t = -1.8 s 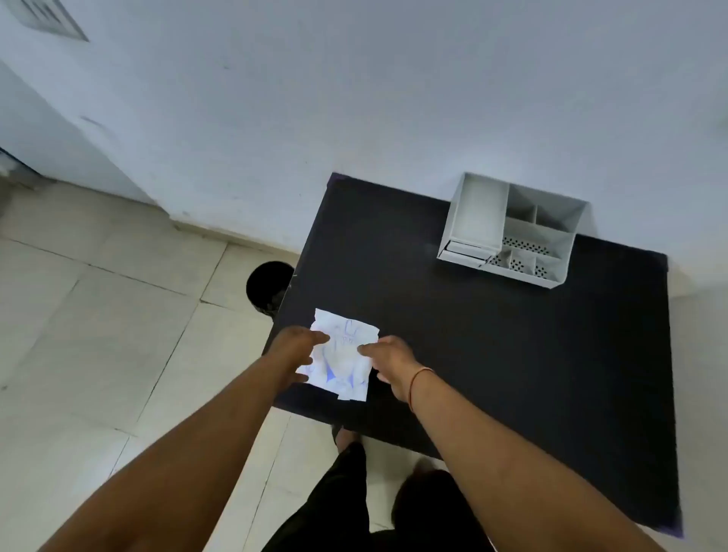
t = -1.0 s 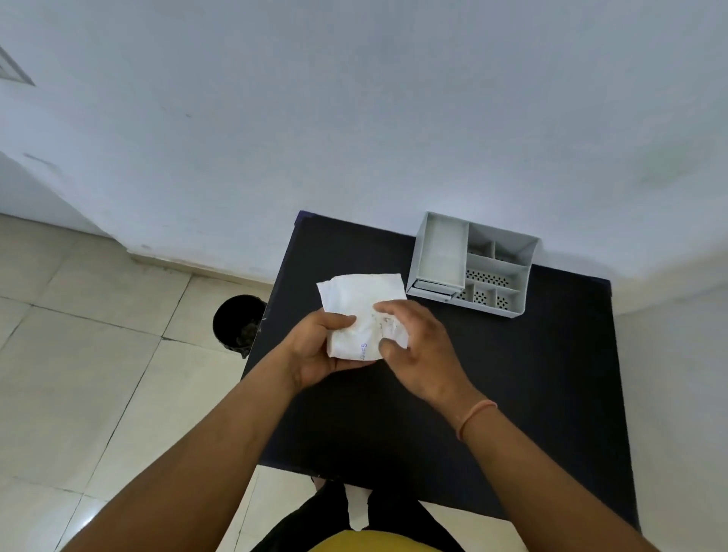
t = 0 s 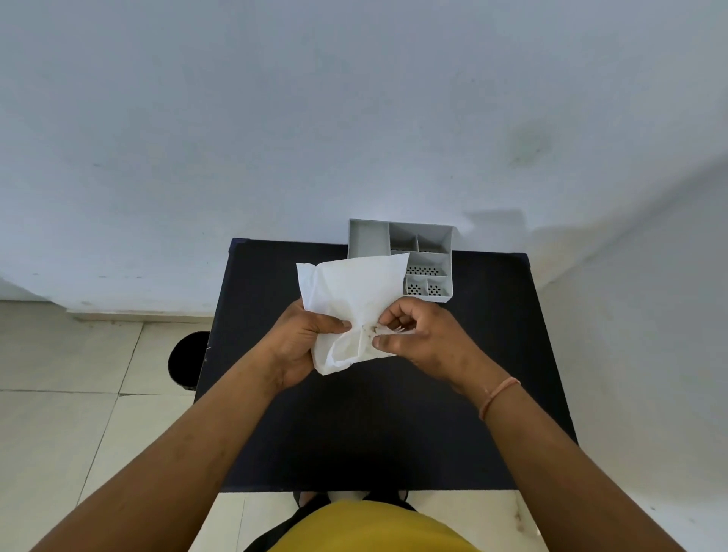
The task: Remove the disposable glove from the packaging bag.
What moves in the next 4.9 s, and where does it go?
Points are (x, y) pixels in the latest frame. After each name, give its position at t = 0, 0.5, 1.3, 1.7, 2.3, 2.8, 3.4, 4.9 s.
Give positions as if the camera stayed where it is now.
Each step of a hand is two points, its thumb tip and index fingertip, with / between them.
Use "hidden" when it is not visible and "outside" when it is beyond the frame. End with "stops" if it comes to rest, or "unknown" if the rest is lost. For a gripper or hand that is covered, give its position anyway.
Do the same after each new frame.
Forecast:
white packaging bag with blue print: (351, 308) (371, 314) (337, 306) (339, 323) (334, 343) (335, 354) (350, 353) (396, 370)
left hand: (352, 333)/(354, 298) (376, 297)/(370, 288) (322, 287)/(325, 289) (323, 293)/(334, 295) (300, 292)/(331, 322) (351, 371)/(348, 334) (335, 344)/(340, 343) (414, 327)/(417, 355)
right hand: (374, 343)/(383, 329) (390, 307)/(389, 297) (431, 330)/(426, 275) (380, 359)/(342, 298) (343, 311)/(343, 292) (340, 332)/(346, 314) (367, 335)/(378, 312) (399, 361)/(391, 351)

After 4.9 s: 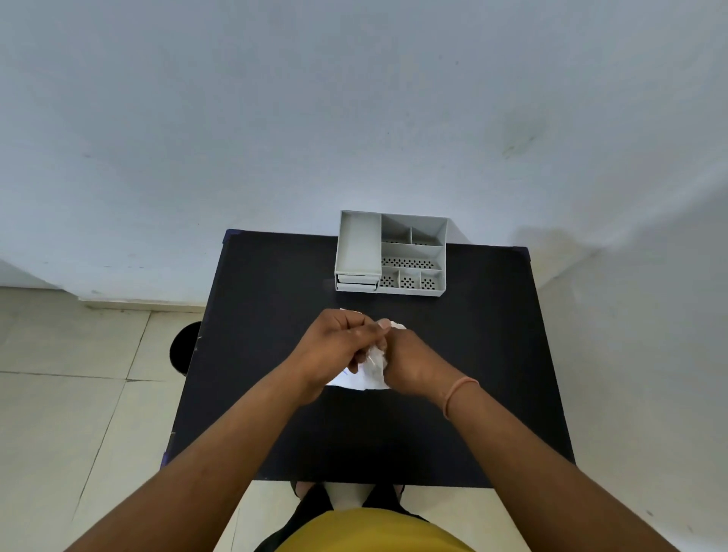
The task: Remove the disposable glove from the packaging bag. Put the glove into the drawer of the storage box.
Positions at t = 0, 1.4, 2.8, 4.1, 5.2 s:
white packaging bag with blue print: (367, 364) (345, 379) (290, 377) (295, 358) (295, 358)
folded translucent disposable glove: hidden hidden (375, 371) (355, 348) (323, 251)
left hand: (384, 320)/(387, 350) (330, 366)/(336, 351) (264, 381)/(246, 362) (363, 359)/(363, 347) (330, 258)/(337, 253)
right hand: (373, 355)/(367, 345) (386, 367)/(375, 374) (382, 379)/(394, 368) (373, 358)/(376, 358) (361, 277)/(351, 277)

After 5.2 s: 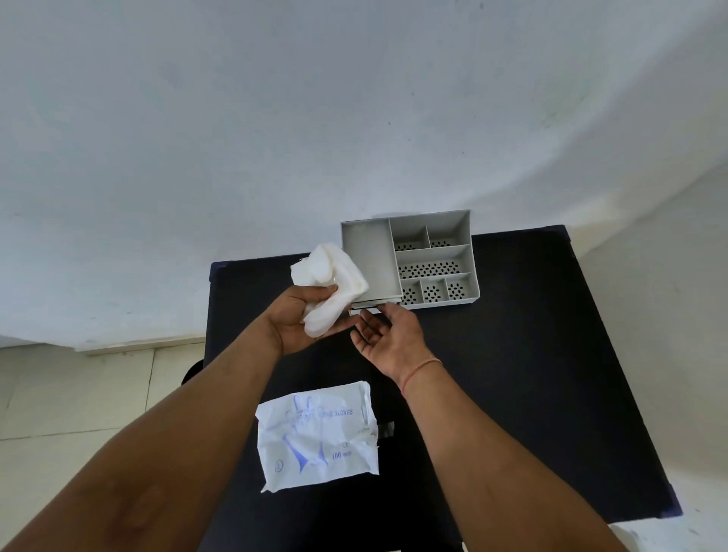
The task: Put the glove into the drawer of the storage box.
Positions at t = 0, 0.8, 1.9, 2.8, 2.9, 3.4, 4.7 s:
folded translucent disposable glove: (330, 285) (329, 291) (353, 339) (380, 352) (380, 346) (374, 325) (378, 328)
small grey storage box drawer: (375, 303) (378, 330) (370, 326) stops
left hand: (340, 295)/(346, 281) (337, 301)/(348, 288) (358, 352)/(368, 339) (357, 360)/(360, 356) (356, 353)/(360, 345) (356, 346)/(363, 339) (356, 333)/(363, 319)
right hand: (380, 306)/(368, 308) (381, 355)/(375, 354) (368, 356)/(377, 318) (402, 354)/(397, 344) (399, 350)/(396, 337) (387, 338)/(382, 328) (395, 333)/(389, 313)

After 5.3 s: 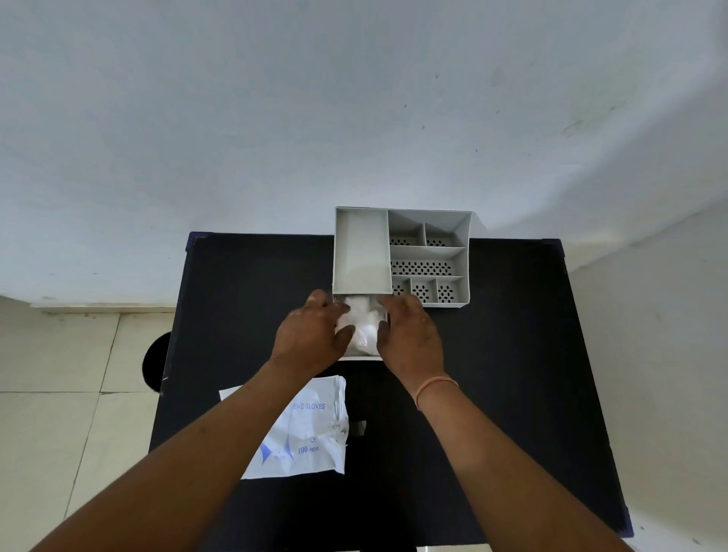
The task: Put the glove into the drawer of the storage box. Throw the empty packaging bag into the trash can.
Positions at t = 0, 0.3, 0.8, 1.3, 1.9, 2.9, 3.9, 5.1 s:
white packaging bag with blue print: (296, 429) (296, 429) (296, 429) (296, 429) (296, 429) (296, 429) (273, 422) outside
small grey storage box drawer: (361, 331) (361, 331) (364, 328) (363, 319) (361, 301) stops
left hand: (349, 328)/(344, 309) (342, 342)/(346, 323) (347, 339)/(352, 329) (340, 341)/(342, 313) (340, 308)/(333, 268) (308, 383)/(286, 358) (267, 399)/(283, 372) outside
right hand: (387, 327)/(381, 302) (389, 338)/(378, 316) (386, 341)/(378, 321) (389, 335)/(383, 310) (387, 302)/(385, 304) (333, 399)/(350, 371) (290, 375)/(273, 372) outside

